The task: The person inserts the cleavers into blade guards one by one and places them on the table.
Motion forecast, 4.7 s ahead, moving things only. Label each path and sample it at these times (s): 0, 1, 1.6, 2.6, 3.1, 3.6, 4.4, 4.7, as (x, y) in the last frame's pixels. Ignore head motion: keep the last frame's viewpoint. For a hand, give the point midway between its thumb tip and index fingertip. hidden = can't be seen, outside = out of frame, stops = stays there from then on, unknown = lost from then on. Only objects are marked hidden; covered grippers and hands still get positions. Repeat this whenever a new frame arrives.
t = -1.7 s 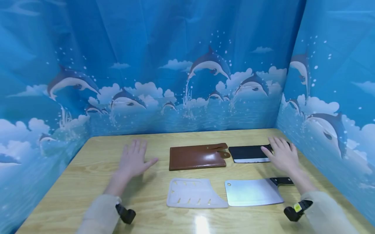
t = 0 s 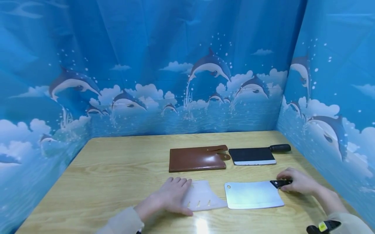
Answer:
translucent white plastic blade guard: (195, 196) (184, 185) (182, 177) (183, 180) (183, 180) (183, 181) (180, 182) (178, 184)
silver cleaver with riveted black handle: (259, 194) (259, 195) (245, 176) (227, 166) (227, 164) (224, 163) (224, 172) (225, 179)
left hand: (192, 196) (177, 186) (174, 177) (176, 179) (176, 180) (175, 180) (172, 181) (170, 183)
right hand: (278, 185) (279, 186) (270, 177) (253, 164) (253, 163) (250, 161) (248, 167) (246, 172)

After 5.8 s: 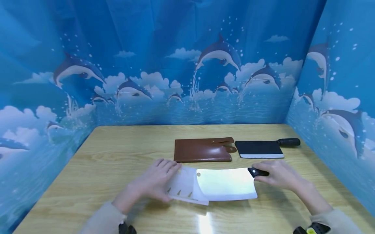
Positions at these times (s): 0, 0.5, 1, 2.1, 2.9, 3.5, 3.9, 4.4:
translucent white plastic blade guard: (182, 184) (184, 186) (184, 190) (184, 191) (185, 189) (192, 189) (193, 188) (198, 185)
silver cleaver with riveted black handle: (230, 184) (232, 187) (234, 192) (225, 195) (223, 193) (214, 191) (208, 189) (201, 185)
left hand: (178, 182) (183, 184) (183, 187) (182, 189) (182, 189) (190, 188) (191, 188) (196, 186)
right hand: (253, 175) (255, 178) (257, 183) (249, 188) (248, 186) (239, 184) (233, 183) (223, 180)

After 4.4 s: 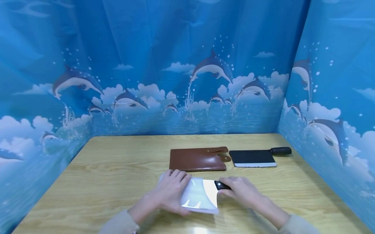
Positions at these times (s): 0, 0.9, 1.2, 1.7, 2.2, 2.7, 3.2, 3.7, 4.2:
translucent white plastic blade guard: (193, 193) (196, 191) (202, 190) (206, 190) (206, 194) stops
silver cleaver with riveted black handle: (196, 193) (202, 191) (208, 190) (211, 190) (211, 194) stops
left hand: (190, 193) (193, 190) (194, 188) (200, 189) (200, 193) (195, 181) (183, 158) (188, 159) (189, 162)
right hand: (218, 187) (224, 183) (232, 183) (240, 183) (239, 185) (248, 174) (272, 155) (279, 153) (277, 156)

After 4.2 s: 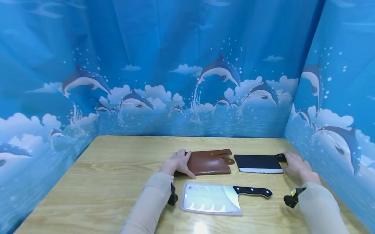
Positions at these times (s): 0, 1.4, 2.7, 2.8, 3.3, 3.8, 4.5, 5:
brown leather blade sheath: (203, 162) (182, 164) (178, 169) (178, 169) (179, 170) (179, 173) (183, 174) (184, 175)
black-bladed cleaver: (262, 163) (262, 167) (252, 165) (250, 165) (240, 171) (238, 174) (237, 176) (232, 177)
left hand: (193, 164) (172, 165) (168, 171) (168, 171) (168, 172) (167, 175) (170, 175) (171, 177)
right hand: (284, 161) (283, 165) (277, 169) (275, 168) (265, 168) (262, 170) (260, 169) (253, 170)

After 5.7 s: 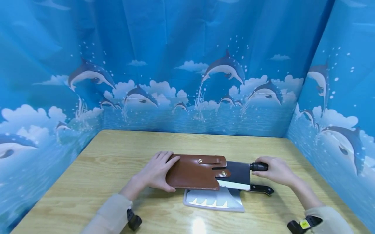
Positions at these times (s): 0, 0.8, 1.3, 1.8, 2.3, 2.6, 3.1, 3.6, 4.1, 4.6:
brown leather blade sheath: (190, 172) (187, 169) (191, 171) (195, 170) (193, 168) (192, 167) (192, 168) (192, 169) (198, 169) (206, 167)
black-bladed cleaver: (234, 174) (231, 172) (232, 173) (232, 170) (230, 168) (230, 166) (227, 167) (226, 166) (235, 161) (244, 159)
left hand: (177, 173) (174, 171) (177, 172) (181, 172) (180, 169) (179, 168) (179, 169) (178, 170) (183, 171) (193, 168)
right hand: (253, 170) (256, 165) (251, 165) (247, 164) (248, 160) (248, 156) (244, 157) (242, 158) (237, 157) (244, 156)

